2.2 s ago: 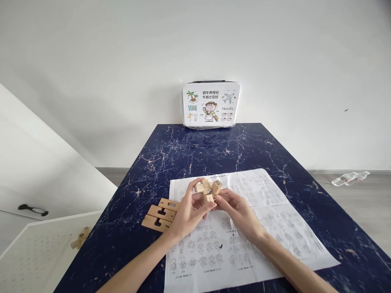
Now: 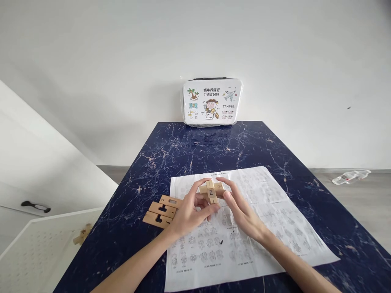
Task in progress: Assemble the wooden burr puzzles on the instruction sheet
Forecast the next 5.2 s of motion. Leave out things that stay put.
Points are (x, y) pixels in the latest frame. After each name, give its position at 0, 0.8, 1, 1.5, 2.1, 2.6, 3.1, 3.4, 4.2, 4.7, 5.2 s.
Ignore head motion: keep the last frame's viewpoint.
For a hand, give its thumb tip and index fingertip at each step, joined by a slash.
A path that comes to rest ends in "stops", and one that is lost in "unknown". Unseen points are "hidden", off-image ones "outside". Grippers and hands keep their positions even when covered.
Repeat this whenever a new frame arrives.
pale wooden block burr puzzle: (211, 192) (214, 198) (216, 194) (260, 175) (258, 185) stops
flat wooden piece with oval slot: (171, 202) (171, 202) (171, 202) (171, 202) (177, 208) (179, 211) (225, 195) (213, 197) (214, 200) stops
flat notched wooden piece: (162, 210) (162, 210) (162, 210) (162, 210) (176, 219) (177, 221) (223, 203) (218, 188) (210, 178) (212, 178) (213, 180)
flat notched wooden piece: (158, 221) (158, 221) (158, 221) (158, 221) (173, 230) (177, 228) (228, 211) (230, 201) (222, 186) stops
left hand: (221, 206)/(213, 181) (224, 212)/(218, 186) (222, 210)/(214, 180) (168, 204)/(170, 198) (170, 202)/(168, 207) (170, 201)/(165, 210) (211, 179)/(208, 199) (207, 183)/(206, 194) (208, 184)/(208, 178) (208, 192)/(209, 175) (206, 191)/(209, 177)
right hand: (224, 192)/(215, 182) (223, 192)/(232, 208) (224, 188)/(232, 205) (263, 169)/(273, 182) (222, 200)/(225, 206) (222, 198)/(226, 204) (212, 208)/(219, 216) (223, 189)/(226, 202) (225, 186)/(221, 189) (224, 189)/(221, 193) (225, 187)/(219, 193)

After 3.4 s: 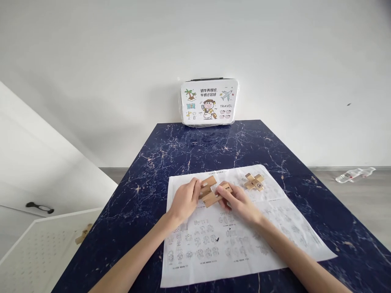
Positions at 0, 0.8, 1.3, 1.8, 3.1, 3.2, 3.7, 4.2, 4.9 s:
flat wooden piece with oval slot: (205, 193) (206, 196) (206, 196) (206, 196) (206, 196) (206, 196) (206, 196) (201, 197) (209, 179)
flat notched wooden piece: (207, 184) (200, 175) (202, 175) (203, 177) (209, 179) (209, 179) (200, 173) (191, 172) (195, 189)
flat notched wooden piece: (216, 195) (212, 182) (211, 182) (211, 183) (205, 180) (205, 180) (201, 180) (187, 179) (198, 179)
left hand: (202, 181)/(202, 192) (203, 182)/(204, 176) (204, 190)/(204, 173) (202, 189)/(204, 175) (208, 196)/(211, 174) (208, 196)/(211, 175) (199, 183)/(202, 170) (186, 172)/(193, 171) (199, 180)/(205, 180)
right hand: (218, 187)/(221, 199) (219, 184)/(216, 187) (219, 187)/(217, 191) (220, 185)/(214, 191) (216, 188)/(211, 194) (216, 188)/(211, 194) (218, 188)/(209, 191) (209, 202)/(206, 198) (220, 184)/(214, 187)

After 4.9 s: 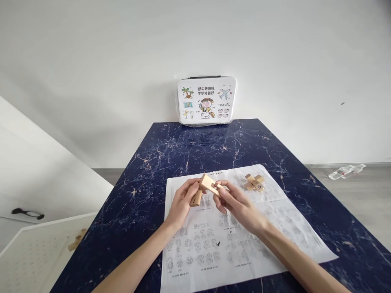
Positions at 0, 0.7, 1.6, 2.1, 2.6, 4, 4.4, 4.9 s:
flat wooden piece with oval slot: (211, 185) (214, 191) (209, 192) (203, 198) (198, 207) (200, 201) (196, 205) (204, 195)
flat notched wooden piece: (197, 196) (198, 204) (197, 206) (199, 208) (197, 214) (198, 209) (199, 201) (201, 206)
flat notched wooden piece: (201, 186) (206, 192) (202, 194) (203, 193) (202, 204) (204, 201) (202, 205) (203, 190)
left hand: (199, 183)/(205, 183) (201, 188)/(208, 188) (200, 189)/(207, 189) (198, 185)/(210, 185) (200, 189)/(208, 196) (202, 186)/(205, 191) (200, 188)/(200, 192) (186, 184)/(206, 194)
right hand: (221, 188)/(214, 190) (219, 194)/(215, 193) (219, 194)/(216, 193) (214, 200)/(212, 198) (211, 207)/(210, 204) (211, 201)/(206, 198) (207, 206)/(203, 203) (213, 196)/(211, 202)

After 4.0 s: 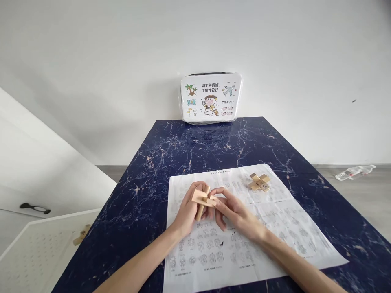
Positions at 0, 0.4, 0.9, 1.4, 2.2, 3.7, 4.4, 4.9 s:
flat wooden piece with oval slot: (204, 199) (200, 203) (208, 193) (208, 196) (210, 199) (210, 192) (230, 172) (245, 168)
flat notched wooden piece: (202, 208) (202, 199) (204, 204) (206, 201) (205, 207) (214, 191) (233, 172) (249, 166)
flat notched wooden piece: (207, 199) (205, 203) (207, 188) (208, 189) (208, 192) (210, 200) (227, 176) (244, 169)
left hand: (205, 184)/(208, 189) (203, 186)/(203, 190) (189, 181)/(209, 192) (207, 189)/(211, 198) (204, 185)/(214, 195) (219, 213)/(215, 181) (208, 182)/(208, 175) (210, 185)/(211, 189)
right hand: (215, 199)/(210, 196) (211, 204)/(207, 201) (217, 195)/(214, 200) (216, 196)/(215, 204) (216, 198)/(211, 204) (221, 194)/(220, 201) (231, 177)/(230, 186) (235, 174)/(231, 179)

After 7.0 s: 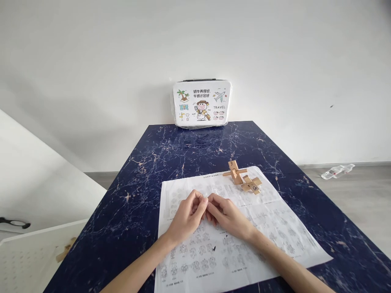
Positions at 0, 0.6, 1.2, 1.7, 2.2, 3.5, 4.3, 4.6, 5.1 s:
pale wooden block burr puzzle: (250, 185) (250, 185) (251, 186) (217, 210) (205, 196) (204, 196) (207, 198) (201, 192) (195, 191)
left hand: (209, 197)/(205, 209) (210, 199)/(206, 209) (210, 200)/(207, 211) (206, 207)/(216, 197) (204, 201)/(209, 187) (199, 190)/(212, 196) (201, 191)/(213, 203) (196, 187)/(200, 200) (193, 185)/(195, 199)
right hand: (203, 202)/(211, 216) (217, 187)/(220, 204) (250, 177)/(251, 192) (208, 220)/(227, 241) (207, 207)/(218, 220) (211, 203)/(205, 197) (210, 203)/(210, 197) (219, 191)/(219, 193) (216, 192)/(215, 193)

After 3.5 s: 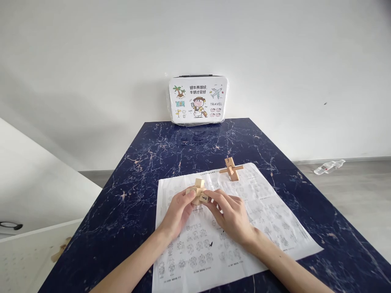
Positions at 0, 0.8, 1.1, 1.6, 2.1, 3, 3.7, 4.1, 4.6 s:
pale wooden block burr puzzle: (200, 193) (203, 195) (197, 189) (191, 188) (205, 200) (198, 205) (197, 203) (197, 200) (185, 195)
left hand: (195, 188)/(208, 193) (197, 188)/(209, 200) (192, 184)/(196, 197) (189, 183)/(191, 196) (201, 191)/(203, 204) (197, 191)/(198, 200) (196, 192)/(190, 203) (204, 203)/(198, 186) (193, 194)/(196, 189)
right hand: (207, 200)/(201, 194) (206, 200)/(206, 194) (215, 188)/(215, 190) (212, 189)/(212, 190) (209, 189)/(203, 192) (205, 210)/(198, 202) (214, 194)/(220, 202) (208, 195)/(204, 191) (209, 198)/(204, 196)

